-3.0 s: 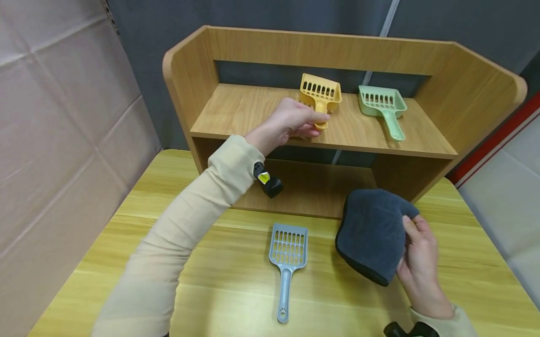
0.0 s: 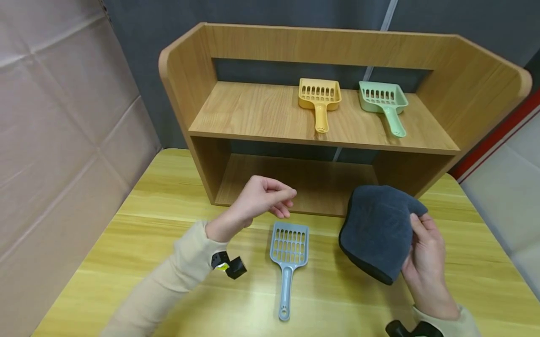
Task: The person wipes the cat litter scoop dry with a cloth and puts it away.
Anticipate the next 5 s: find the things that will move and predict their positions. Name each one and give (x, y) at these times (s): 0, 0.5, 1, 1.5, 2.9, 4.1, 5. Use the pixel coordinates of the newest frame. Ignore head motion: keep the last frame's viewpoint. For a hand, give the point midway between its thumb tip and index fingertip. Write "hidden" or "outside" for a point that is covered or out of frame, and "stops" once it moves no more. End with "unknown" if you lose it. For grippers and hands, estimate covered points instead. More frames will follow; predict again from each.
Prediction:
light blue litter scoop: (288, 261) (288, 261) (288, 261) (288, 261) (288, 262) (298, 247) (318, 230)
dark gray cloth: hidden (379, 232) (379, 233) (378, 233) (379, 233) (368, 236) (344, 236)

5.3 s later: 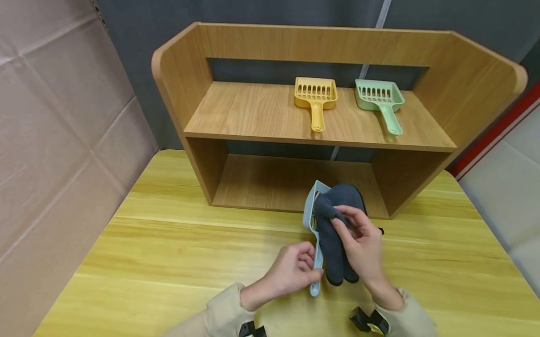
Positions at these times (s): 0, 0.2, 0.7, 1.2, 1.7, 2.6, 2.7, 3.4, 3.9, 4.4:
light blue litter scoop: (315, 227) (314, 230) (316, 230) (318, 232) (324, 243) (323, 255) (323, 255) (324, 235) (325, 231) (326, 231)
dark gray cloth: (337, 231) (338, 233) (338, 235) (339, 236) (355, 231) (346, 240) (345, 237) (366, 229) (356, 233) (358, 237)
left hand: (319, 272) (319, 274) (318, 275) (317, 275) (312, 281) (308, 286) (309, 286) (311, 275) (318, 272) (317, 273)
right hand: (336, 216) (330, 215) (335, 214) (341, 212) (364, 204) (331, 219) (331, 222) (386, 202) (382, 213) (383, 214)

